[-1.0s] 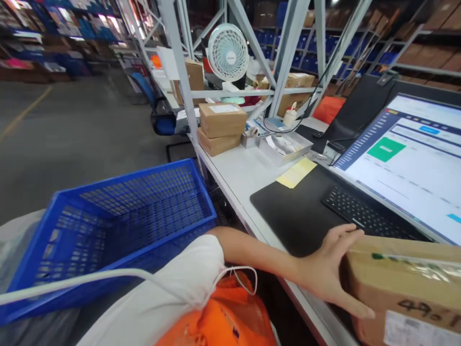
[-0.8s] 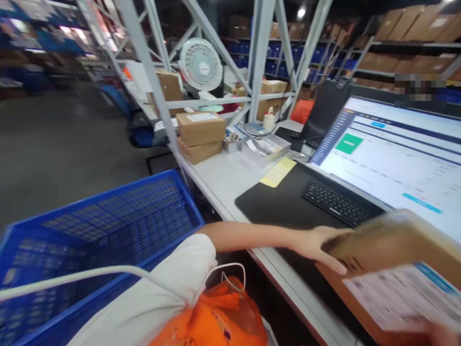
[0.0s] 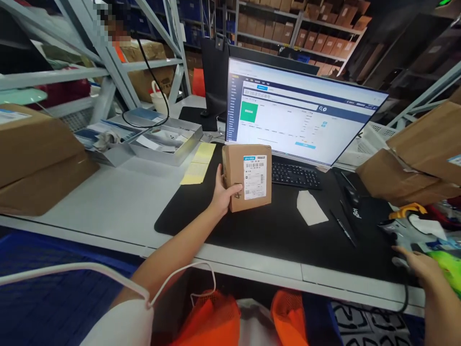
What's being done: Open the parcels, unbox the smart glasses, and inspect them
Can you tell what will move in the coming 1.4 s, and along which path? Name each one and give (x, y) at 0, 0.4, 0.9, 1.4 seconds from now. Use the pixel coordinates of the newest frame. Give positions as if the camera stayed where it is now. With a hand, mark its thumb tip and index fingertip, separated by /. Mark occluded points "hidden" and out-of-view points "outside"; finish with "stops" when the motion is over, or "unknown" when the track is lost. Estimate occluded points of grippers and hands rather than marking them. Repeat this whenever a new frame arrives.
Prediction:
small cardboard parcel: (248, 177) (260, 185) (259, 188) (258, 188)
gray barcode scanner: (405, 240) (383, 239) (368, 234) (390, 239)
left hand: (241, 186)/(219, 164) (254, 203)/(230, 169) (254, 201)/(230, 170) (243, 188)/(242, 180)
right hand: (390, 234)/(400, 243) (368, 246)/(368, 250) (353, 239)/(359, 244) (386, 232)/(391, 239)

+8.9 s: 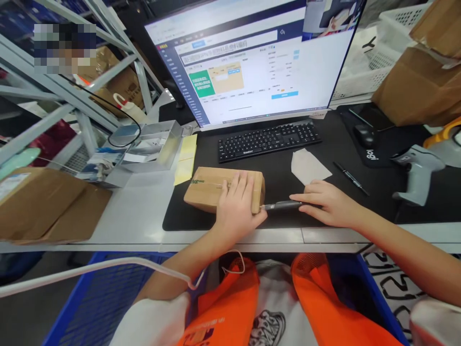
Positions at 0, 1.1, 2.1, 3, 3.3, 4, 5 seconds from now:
small cardboard parcel: (225, 191) (223, 190) (163, 228) (230, 182) (229, 180) (232, 184) (229, 184)
black utility knife: (282, 206) (304, 141) (211, 182) (277, 208) (275, 195) (268, 185) (214, 191)
right hand: (300, 206)/(289, 198) (304, 148)/(300, 142) (207, 178)/(218, 187) (291, 210)/(289, 205) (286, 198)/(286, 195) (275, 196)/(267, 195) (236, 191)/(229, 182)

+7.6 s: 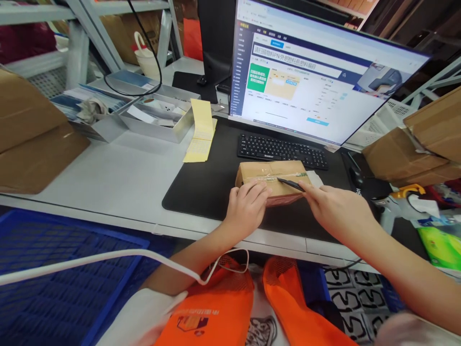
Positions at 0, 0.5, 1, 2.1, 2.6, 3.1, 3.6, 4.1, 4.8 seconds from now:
small cardboard parcel: (272, 182) (275, 184) (269, 185) (267, 185) (271, 180) (277, 184) (273, 183) (272, 180) (299, 199)
black utility knife: (292, 185) (341, 180) (355, 199) (366, 205) stops
purple plastic pouch: hidden hidden hidden hidden (277, 181) (277, 181) (277, 181) (277, 181) (315, 180)
left hand: (264, 201)/(271, 192) (267, 205)/(269, 194) (282, 174)/(287, 157) (283, 169)/(289, 161) (277, 143)/(283, 145) (277, 157)/(277, 168) (254, 189)/(244, 194) (231, 201)/(214, 161) (278, 221)/(288, 177)
right hand: (307, 195)/(300, 182) (352, 188)/(347, 180) (359, 203)/(365, 197) (297, 178)/(293, 165) (309, 195)/(310, 194) (327, 193)/(315, 194) (295, 193)/(292, 189) (326, 180)/(319, 177) (305, 180)/(302, 183)

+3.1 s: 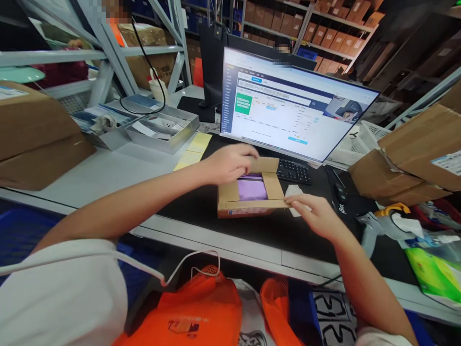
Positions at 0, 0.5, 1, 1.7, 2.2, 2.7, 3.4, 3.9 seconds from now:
small cardboard parcel: (251, 191) (247, 191) (250, 189) (269, 206) (251, 193) (202, 176) (214, 177) (209, 174)
purple plastic pouch: (252, 188) (252, 188) (252, 188) (282, 188) (308, 188) (320, 173) (289, 181) (298, 176)
left hand: (245, 166)/(247, 175) (224, 193)/(213, 196) (207, 205)/(196, 169) (247, 226)/(249, 182) (227, 221)/(213, 174) (191, 207)/(157, 173) (255, 214)/(269, 208) (228, 199)/(187, 182)
right hand: (292, 201)/(285, 202) (265, 200)/(265, 197) (297, 189)/(293, 188) (268, 186)/(269, 190) (327, 162)/(321, 163) (339, 148)/(314, 151) (313, 156)/(308, 159) (323, 156)/(320, 159)

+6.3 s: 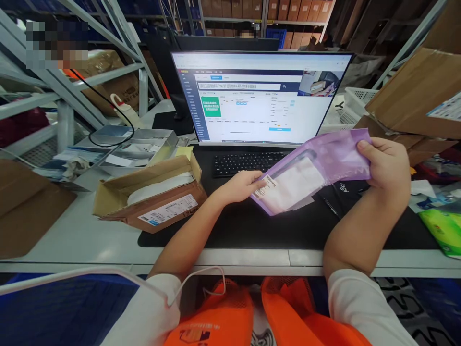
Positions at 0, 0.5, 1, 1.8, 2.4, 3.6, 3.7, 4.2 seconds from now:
purple plastic pouch: (310, 173) (307, 170) (251, 116) (254, 112) (291, 147) (304, 154) (304, 156) (322, 144)
left hand: (267, 182)/(264, 185) (279, 196)/(275, 191) (257, 164)/(259, 160) (252, 160)/(249, 161) (266, 181)/(262, 181) (267, 186)/(266, 190) (262, 174)/(267, 188) (264, 186)/(260, 192)
right hand: (353, 146)/(351, 149) (346, 138)/(339, 145) (281, 173)/(287, 179) (279, 157)/(291, 171) (313, 145)/(303, 155) (335, 127)/(328, 149) (339, 126)/(329, 146) (350, 125)/(348, 149)

